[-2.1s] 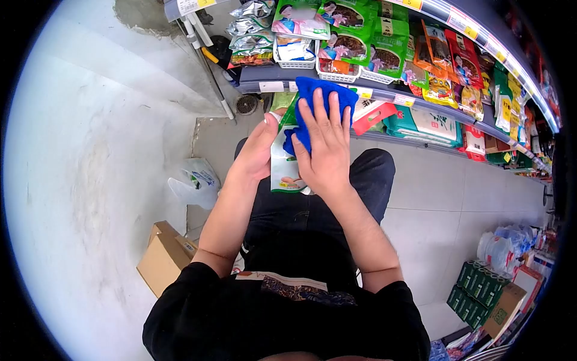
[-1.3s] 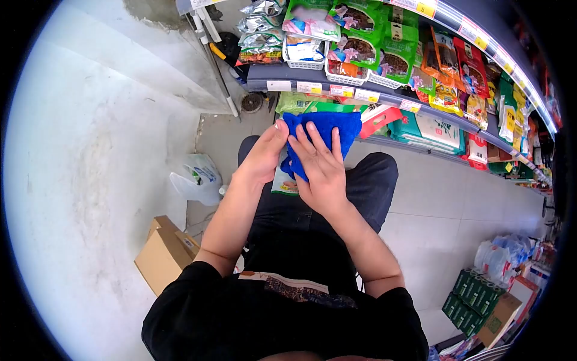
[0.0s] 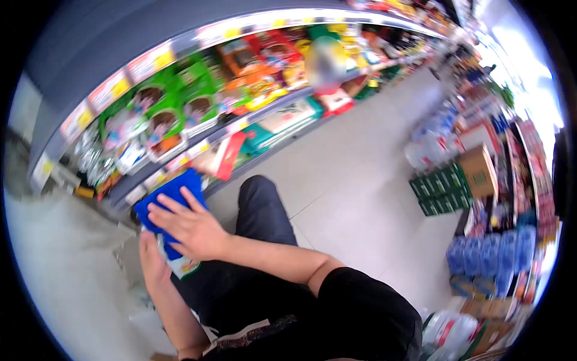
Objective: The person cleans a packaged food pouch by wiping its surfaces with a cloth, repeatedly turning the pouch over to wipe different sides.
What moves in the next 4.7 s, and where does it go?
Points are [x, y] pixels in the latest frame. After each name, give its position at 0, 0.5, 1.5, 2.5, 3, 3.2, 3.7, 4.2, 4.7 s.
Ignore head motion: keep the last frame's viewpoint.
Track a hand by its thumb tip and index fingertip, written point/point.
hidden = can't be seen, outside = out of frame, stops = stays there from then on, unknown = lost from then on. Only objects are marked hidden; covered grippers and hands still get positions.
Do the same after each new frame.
green and white starch pouch: [176, 248] [184, 238] [163, 224] [158, 230] [164, 227] [161, 226] [161, 230] [158, 222] [161, 228]
blue cloth: [171, 208] [183, 200] [167, 231] [183, 232] [188, 228] [183, 222] [189, 209] [166, 237] [163, 225]
left hand: [143, 230]/[155, 218] [144, 220]/[162, 203] [133, 228]/[151, 210] [121, 233]/[144, 212] [151, 234]/[152, 219] [146, 233]/[152, 220] [139, 230]/[150, 219] [130, 228]/[148, 218] [128, 226]/[149, 214]
right hand: [177, 245]/[153, 216] [179, 234]/[163, 202] [169, 243]/[152, 216] [171, 198]/[173, 185] [189, 173]/[179, 183] [181, 181]/[177, 182] [197, 179]/[195, 169] [176, 258]/[152, 241] [167, 256]/[152, 227]

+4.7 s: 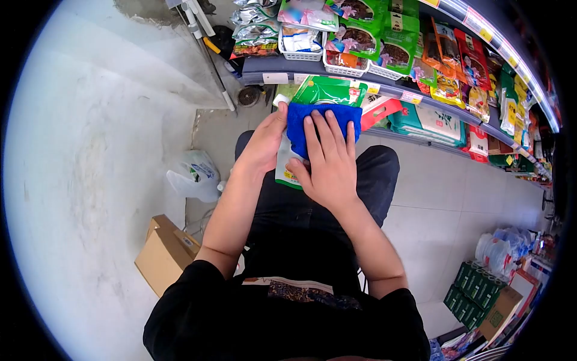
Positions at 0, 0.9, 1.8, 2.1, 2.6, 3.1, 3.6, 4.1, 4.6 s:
green and white starch pouch: [314, 129] [317, 124] [312, 121] [305, 116] [305, 127] [305, 130] [305, 127] [309, 122] [305, 117]
blue cloth: [323, 129] [319, 124] [309, 132] [300, 145] [321, 123] [329, 126] [333, 130] [317, 121] [306, 140]
left hand: [279, 101]/[306, 106] [275, 98]/[307, 101] [273, 100]/[307, 104] [259, 93]/[298, 96] [264, 100]/[302, 100] [266, 103]/[303, 105] [263, 101]/[301, 101] [269, 94]/[308, 97] [268, 93]/[306, 96]
right hand: [298, 160]/[309, 122] [299, 153]/[299, 122] [297, 154]/[294, 129] [287, 172]/[280, 149] [310, 142]/[318, 113] [330, 116]/[339, 90] [335, 124]/[342, 100] [308, 143]/[313, 116] [305, 161]/[301, 137]

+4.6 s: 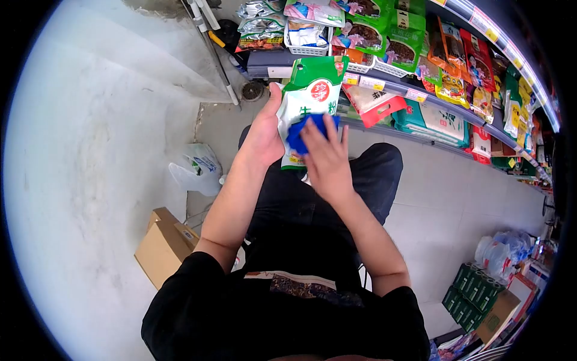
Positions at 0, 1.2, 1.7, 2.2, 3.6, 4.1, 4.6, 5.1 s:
green and white starch pouch: [310, 110] [303, 119] [303, 128] [306, 125] [293, 121] stops
blue cloth: [311, 133] [303, 141] [303, 129] [305, 126] [340, 147] [306, 123] [313, 110] [318, 103]
left hand: [273, 84]/[312, 89] [265, 104]/[301, 100] [271, 114]/[300, 110] [274, 106]/[302, 104] [258, 104]/[287, 100] [259, 100]/[291, 97] [264, 100]/[293, 96] [264, 100]/[294, 96]
right hand: [309, 154]/[306, 130] [291, 164]/[284, 145] [287, 157]/[286, 136] [294, 150]/[288, 128] [345, 138]/[349, 130] [306, 145]/[307, 124] [314, 129]/[317, 110] [320, 119]/[324, 100]

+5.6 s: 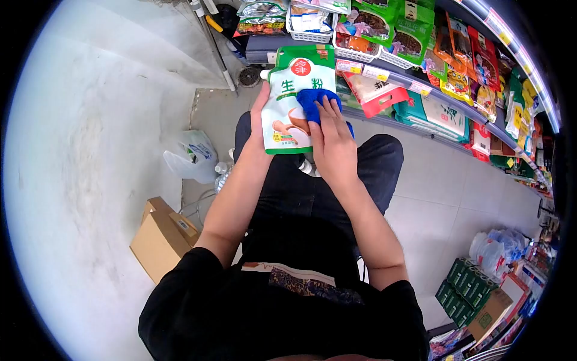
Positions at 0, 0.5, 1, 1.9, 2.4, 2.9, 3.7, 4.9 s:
green and white starch pouch: [298, 100] [298, 100] [297, 99] [294, 92] [288, 89] [292, 93] [300, 96] [320, 129]
blue cloth: [322, 109] [301, 137] [302, 133] [320, 117] [327, 134] [335, 130] [344, 130] [366, 120]
left hand: [263, 81]/[296, 79] [263, 79]/[298, 78] [266, 80]/[301, 78] [262, 83]/[295, 74] [251, 82]/[282, 69] [252, 82]/[286, 71] [257, 84]/[285, 76] [308, 140]/[315, 118]
right hand: [312, 125]/[320, 106] [285, 169]/[282, 146] [282, 163]/[280, 140] [312, 138]/[318, 115] [333, 114]/[336, 105] [332, 111]/[331, 104] [337, 114]/[341, 106] [371, 82]/[363, 82]

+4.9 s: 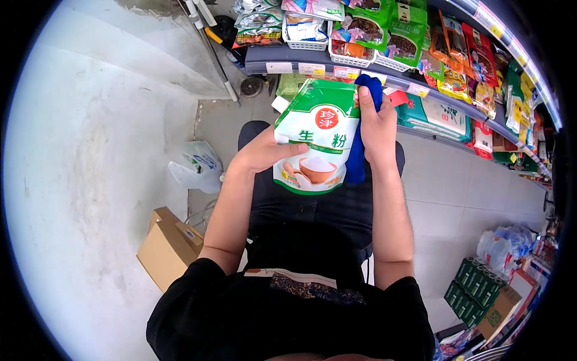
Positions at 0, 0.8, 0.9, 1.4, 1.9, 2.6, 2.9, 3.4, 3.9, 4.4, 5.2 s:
green and white starch pouch: [317, 137] [334, 122] [336, 122] [314, 127] [318, 118] [312, 128] [312, 132] [309, 131] [306, 131] [295, 126] [294, 126]
blue cloth: [362, 126] [358, 131] [357, 133] [367, 137] [325, 131] [319, 120] [320, 109] [318, 110] [313, 117] [320, 122] [323, 104]
left hand: [306, 148]/[312, 126] [338, 155]/[313, 97] [343, 158]/[316, 96] [279, 118]/[315, 116] [275, 116]/[302, 103] [280, 121]/[297, 104] [288, 118]/[308, 108] [279, 112]/[302, 106] [270, 118]/[286, 100] [267, 116]/[292, 102] [269, 111]/[295, 99]
right hand: [364, 89]/[357, 89] [377, 91]/[358, 89] [378, 93]/[359, 88] [417, 101]/[385, 88] [294, 154]/[302, 116] [291, 144]/[294, 109] [291, 127]/[297, 90] [294, 126]/[297, 92] [282, 143]/[284, 106] [294, 150]/[306, 115] [303, 124]/[318, 94]

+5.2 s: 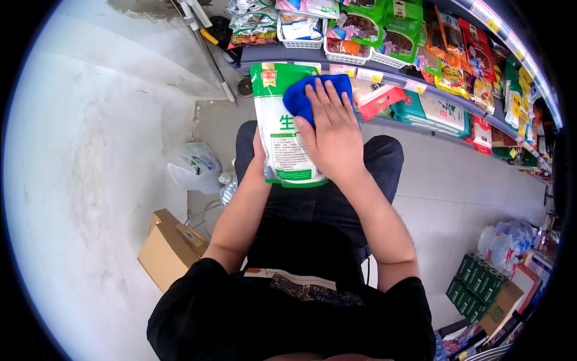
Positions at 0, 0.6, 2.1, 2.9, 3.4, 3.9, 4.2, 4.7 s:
green and white starch pouch: [290, 125] [296, 124] [292, 111] [298, 107] [295, 109] [299, 113] [299, 104] [297, 101]
blue cloth: [318, 103] [317, 114] [313, 135] [319, 137] [314, 116] [311, 102] [297, 143] [297, 151]
left hand: [264, 111]/[291, 98] [266, 110]/[294, 98] [252, 102]/[281, 88] [260, 97]/[287, 83] [261, 96]/[290, 83] [272, 93]/[298, 80] [268, 95]/[297, 86] [266, 97]/[295, 89]
right hand: [299, 123]/[312, 93] [295, 133]/[307, 101] [308, 162]/[309, 133] [313, 169]/[310, 141] [307, 149]/[304, 118] [294, 123]/[293, 91] [288, 180]/[274, 148] [282, 190]/[267, 163]

